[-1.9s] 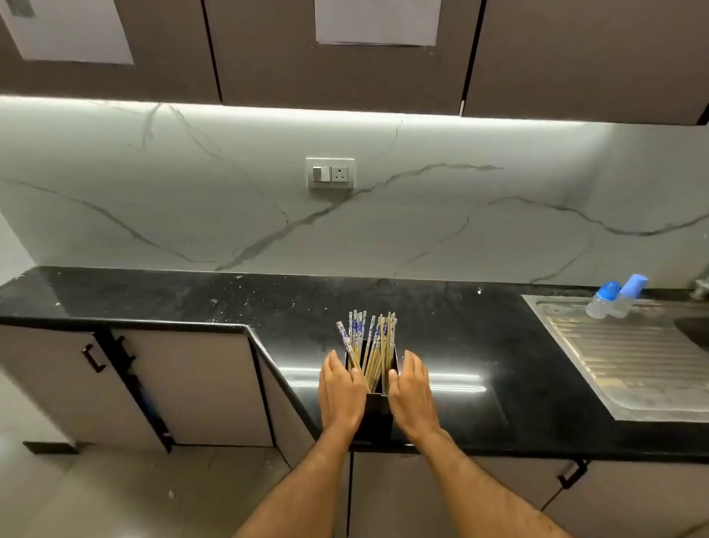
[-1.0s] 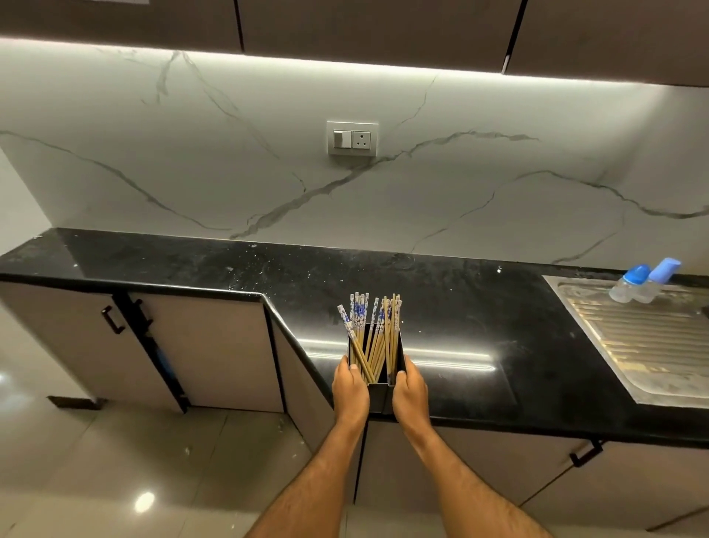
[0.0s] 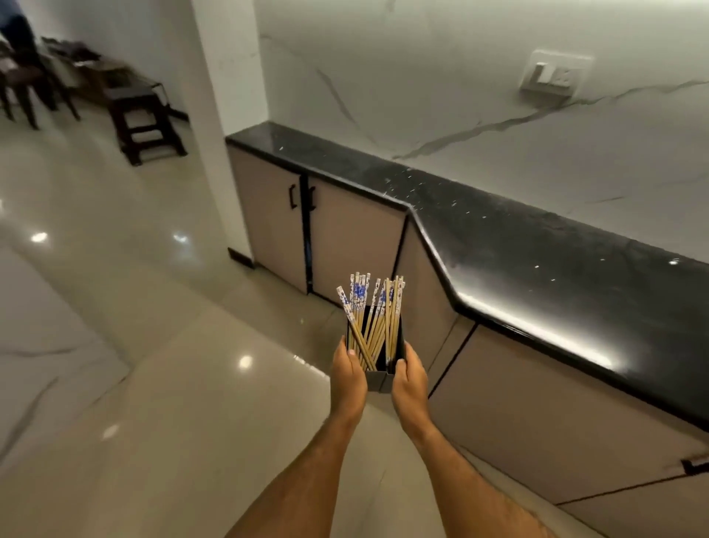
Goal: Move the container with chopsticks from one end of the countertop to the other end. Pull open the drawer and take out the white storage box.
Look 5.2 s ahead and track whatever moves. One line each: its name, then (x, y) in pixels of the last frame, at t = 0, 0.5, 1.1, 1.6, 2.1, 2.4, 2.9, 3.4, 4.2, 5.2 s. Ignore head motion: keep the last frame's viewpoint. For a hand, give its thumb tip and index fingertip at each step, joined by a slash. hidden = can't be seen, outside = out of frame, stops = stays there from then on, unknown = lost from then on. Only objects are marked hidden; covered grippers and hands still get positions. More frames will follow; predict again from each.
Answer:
black rectangular container: (377, 361) (234, 484) outside hidden hidden hidden hidden hidden hidden hidden
left hand: (350, 350)/(353, 335) (196, 491)/(200, 461) outside unknown
right hand: (400, 360)/(390, 339) (263, 471)/(239, 449) outside unknown

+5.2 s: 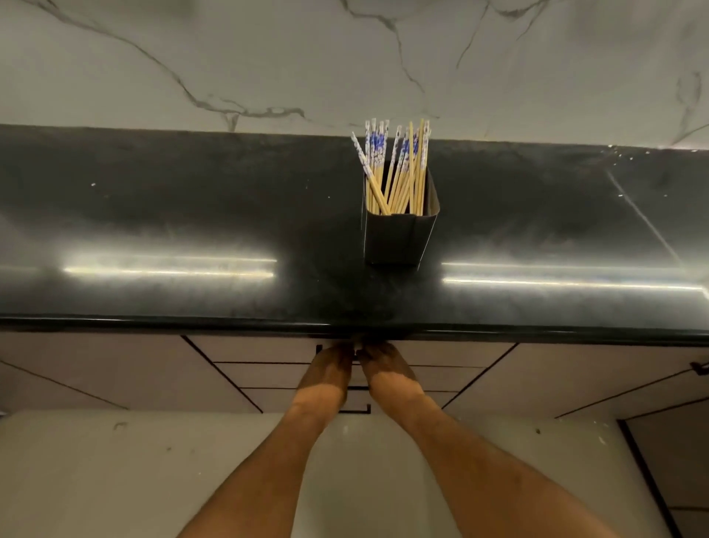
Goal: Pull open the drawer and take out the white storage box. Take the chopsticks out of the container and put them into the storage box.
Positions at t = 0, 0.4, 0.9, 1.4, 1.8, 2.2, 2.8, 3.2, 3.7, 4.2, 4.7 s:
brown drawer with black handle: (354, 351) (352, 364) (350, 423) (351, 465) (351, 478) (375, 377) stops
white slotted storage box: hidden hidden (355, 435) (355, 435) (355, 435) (355, 435) (355, 435) (354, 447) (356, 450) (366, 466) (366, 466)
left hand: (346, 366)/(348, 343) (356, 392)/(356, 381) (343, 490)/(356, 462) outside outside outside (269, 497)/(265, 473) (276, 460)/(278, 459) (285, 455)/(287, 453) (290, 401)/(277, 378) (340, 235)/(323, 213)
right hand: (372, 369)/(362, 347) (363, 395)/(357, 384) (356, 493)/(351, 469) outside outside outside (441, 489)/(434, 470) (440, 459)/(432, 461) (426, 465)/(422, 475) (443, 397)/(450, 379) (429, 231)/(430, 215)

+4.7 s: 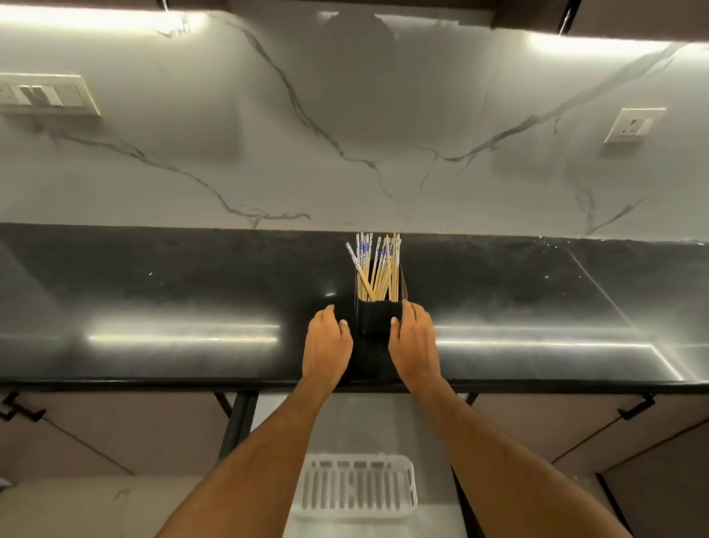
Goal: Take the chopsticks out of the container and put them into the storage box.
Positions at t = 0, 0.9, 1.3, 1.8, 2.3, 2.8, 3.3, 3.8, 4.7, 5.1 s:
bundle of blue-patterned wooden chopsticks: (363, 266) (358, 257) (360, 258) (362, 261) (369, 242) (379, 238) (409, 275) (415, 312) (350, 444) (354, 478)
left hand: (340, 319)/(329, 303) (353, 264)/(362, 268) (355, 263)/(360, 260) (349, 265)/(356, 259) (353, 232)/(358, 227) (386, 253)/(395, 261) (413, 291)/(422, 297) (419, 322)/(426, 328) (340, 452)/(339, 453) (330, 479)/(340, 481)
right hand: (397, 316)/(398, 305) (364, 264)/(362, 265) (364, 264)/(365, 264) (356, 267)/(360, 263) (369, 226)/(373, 222) (375, 221)/(396, 176) (400, 254)/(418, 194) (405, 281)/(423, 221) (389, 430)/(403, 389) (388, 478)/(377, 477)

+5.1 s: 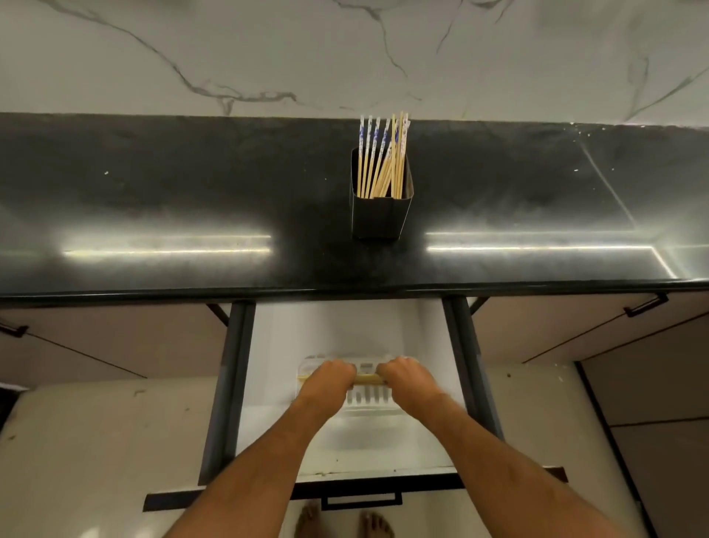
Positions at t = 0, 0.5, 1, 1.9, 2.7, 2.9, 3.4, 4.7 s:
bundle of blue-patterned wooden chopsticks: (363, 379) (363, 395) stops
left hand: (338, 380)/(348, 381) (350, 400)/(351, 400) (340, 384)/(345, 380) (292, 360)/(294, 355) (291, 366)/(300, 377) (317, 323)/(310, 310) (363, 182)/(366, 172) (351, 155)/(359, 142)
right hand: (397, 378)/(386, 377) (391, 386)/(384, 388) (389, 385)/(385, 378) (444, 355)/(438, 359) (422, 353)/(416, 368) (404, 320)/(409, 314) (396, 185)/(387, 177) (360, 166)/(362, 159)

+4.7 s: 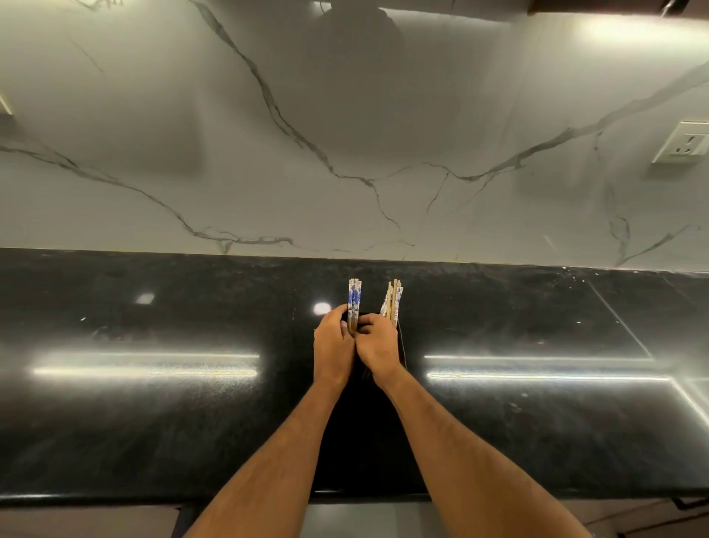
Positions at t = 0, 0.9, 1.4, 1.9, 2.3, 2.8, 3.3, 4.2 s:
bundle of blue-patterned wooden chopsticks: (353, 316) (358, 316) (358, 317) (385, 286) (405, 307) (394, 410) (383, 506) outside
left hand: (339, 323)/(348, 307) (352, 323)/(349, 308) (349, 324)/(349, 309) (366, 298)/(371, 293) (402, 343)/(411, 354) (392, 449)/(407, 448) (380, 536)/(395, 530) outside
right hand: (349, 332)/(352, 322) (359, 335)/(349, 334) (357, 339)/(348, 338) (379, 282)/(379, 269) (399, 296)/(439, 218) (393, 391)/(430, 287) (386, 480)/(432, 378) outside

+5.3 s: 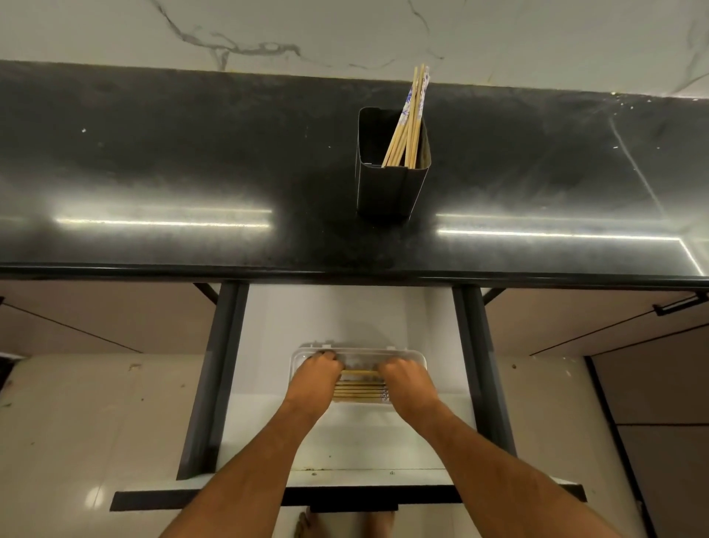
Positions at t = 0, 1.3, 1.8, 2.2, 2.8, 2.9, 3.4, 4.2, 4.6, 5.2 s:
white slotted storage box: (358, 375) (358, 375) (358, 381) (357, 382) (358, 399) (358, 399) hidden hidden hidden hidden
bundle of blue-patterned wooden chopsticks: (409, 124) (409, 124) (409, 124) (409, 124) (409, 124) (409, 124) (414, 108) (411, 108) (408, 108) (403, 110)
left hand: (335, 376)/(343, 367) (331, 365)/(333, 357) (281, 363)/(293, 369) (285, 371)/(298, 378) (314, 286)/(307, 266) (325, 250)/(320, 228) (389, 129)/(392, 118) (390, 136)/(401, 140) (389, 136)/(397, 140) (388, 131)/(395, 128)
right hand: (383, 379)/(380, 372) (394, 371)/(389, 360) (439, 363)/(423, 373) (426, 361)/(416, 372) (426, 294)/(436, 278) (432, 261)/(442, 244) (409, 142)/(400, 147) (403, 129)/(396, 139) (402, 132)/(395, 140) (397, 127)/(391, 129)

